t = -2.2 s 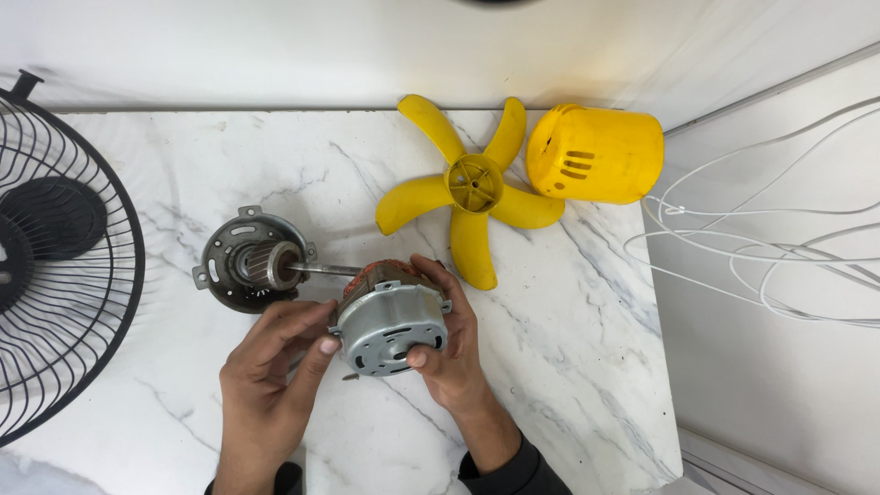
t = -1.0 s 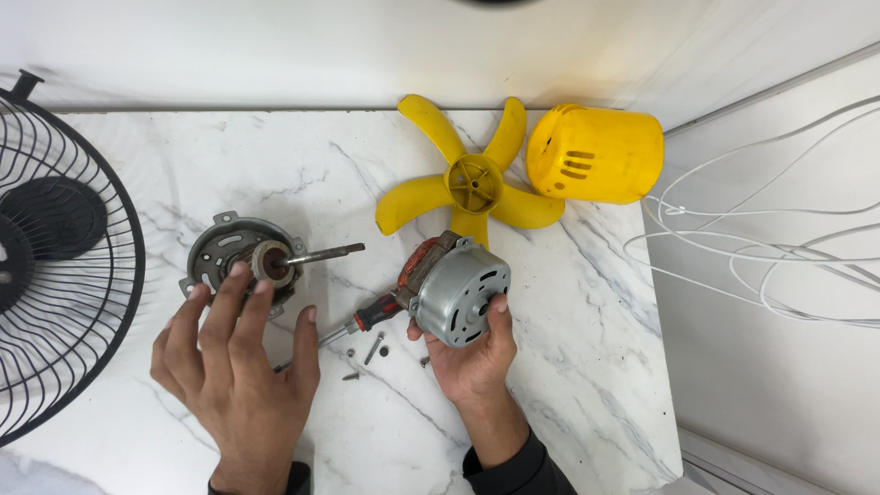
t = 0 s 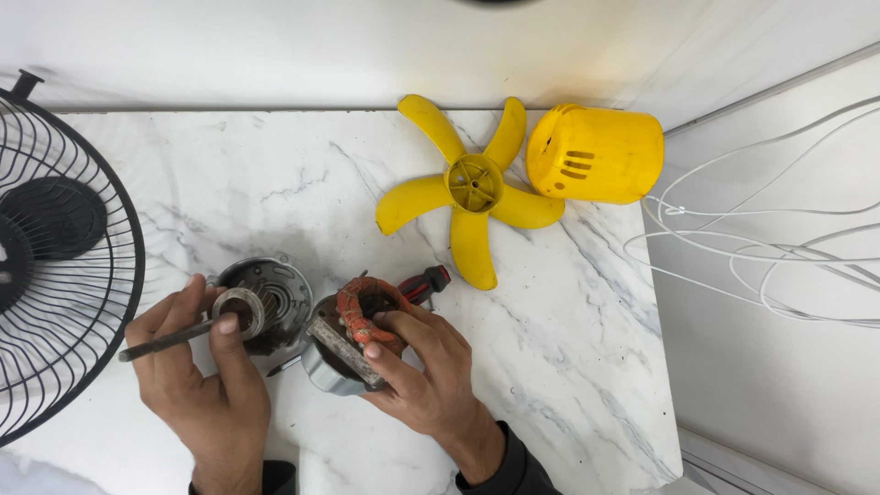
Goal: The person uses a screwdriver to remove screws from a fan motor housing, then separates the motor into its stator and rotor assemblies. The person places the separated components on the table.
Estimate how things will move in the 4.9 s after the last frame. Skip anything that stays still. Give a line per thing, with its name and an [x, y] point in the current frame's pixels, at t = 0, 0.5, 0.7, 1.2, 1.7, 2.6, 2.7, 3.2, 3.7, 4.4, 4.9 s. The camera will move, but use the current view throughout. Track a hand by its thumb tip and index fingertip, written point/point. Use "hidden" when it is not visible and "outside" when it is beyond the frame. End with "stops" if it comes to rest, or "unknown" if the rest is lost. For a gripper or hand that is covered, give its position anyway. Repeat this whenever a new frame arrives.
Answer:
silver motor housing with copper-wound stator: [352, 337] [401, 304] [384, 308] [375, 310] [373, 302] [365, 299] [365, 299] [377, 312] [415, 312] [449, 303] [383, 334]
red and black screwdriver: [410, 292] [410, 292] [410, 292] [359, 371] [392, 385] [397, 392] stops
left hand: [224, 311]/[198, 288] [270, 310]/[143, 272] [283, 314]/[156, 271] [284, 314]/[165, 266] [284, 313]/[171, 268] [269, 308]/[151, 274] [269, 307]/[154, 273] [269, 307]/[207, 283] [238, 324]/[178, 351] [357, 352]/[337, 343] [413, 374]/[334, 332]
right hand: [338, 373]/[371, 342] [373, 340]/[438, 292] [363, 341]/[411, 308] [353, 347]/[388, 299] [371, 324]/[362, 306] [349, 349]/[355, 297] [355, 348]/[357, 305] [374, 361]/[423, 283] [456, 341]/[472, 269] [516, 309]/[490, 256] [441, 336]/[423, 283]

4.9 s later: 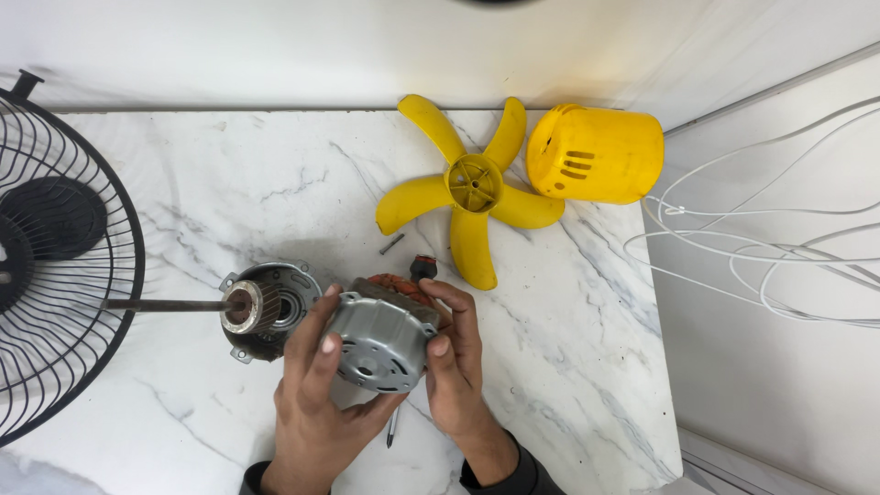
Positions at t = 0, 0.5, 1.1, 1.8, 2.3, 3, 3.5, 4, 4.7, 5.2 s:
silver motor housing with copper-wound stator: [382, 334] [347, 343] [339, 325] [352, 326] [350, 327] [350, 318] [352, 296] stops
rotor and shaft in metal end cap: [265, 309] [249, 301] [223, 293] stops
red and black screwdriver: [421, 278] [421, 278] [421, 278] [422, 330] [423, 327] [431, 319] [487, 315] [475, 298] [411, 305] [416, 291]
left hand: [412, 374]/[332, 332] [395, 359]/[328, 320] [357, 343]/[349, 289] [391, 346]/[337, 284] [392, 346]/[331, 291] [393, 351]/[322, 296] [394, 342]/[334, 279] [357, 347]/[324, 328] [205, 353]/[165, 360] [305, 351]/[300, 349]
right hand: [440, 336]/[422, 283] [397, 357]/[389, 303] [449, 293]/[455, 281] [414, 289]/[426, 266] [402, 301]/[430, 260] [412, 291]/[444, 256] [497, 282]/[504, 248] [509, 269]/[516, 242] [418, 285]/[461, 239] [406, 287]/[431, 256]

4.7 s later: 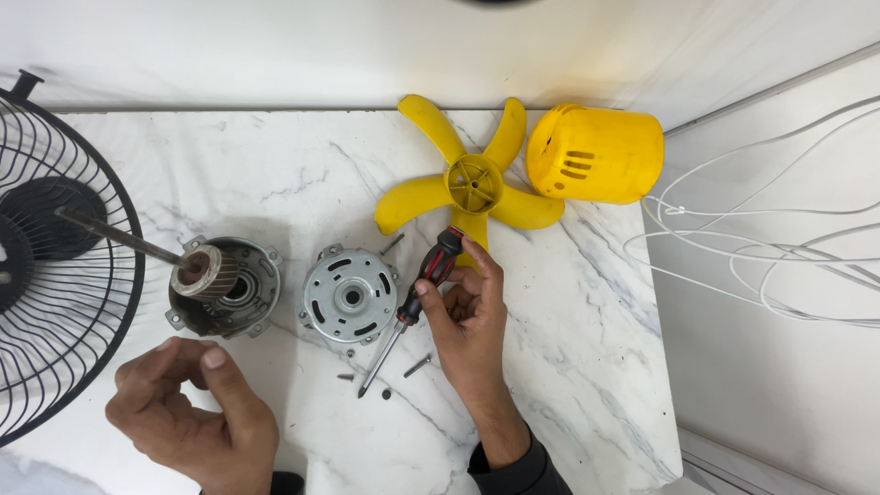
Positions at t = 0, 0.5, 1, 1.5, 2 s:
left hand: [209, 351]/[169, 357] [307, 350]/[303, 348] [370, 373]/[362, 360] [381, 370]/[373, 363] [344, 359]/[329, 360]
right hand: [421, 286]/[464, 239] [409, 287]/[434, 256] [445, 277]/[456, 270] [469, 292]/[481, 299] [450, 283]/[460, 264]

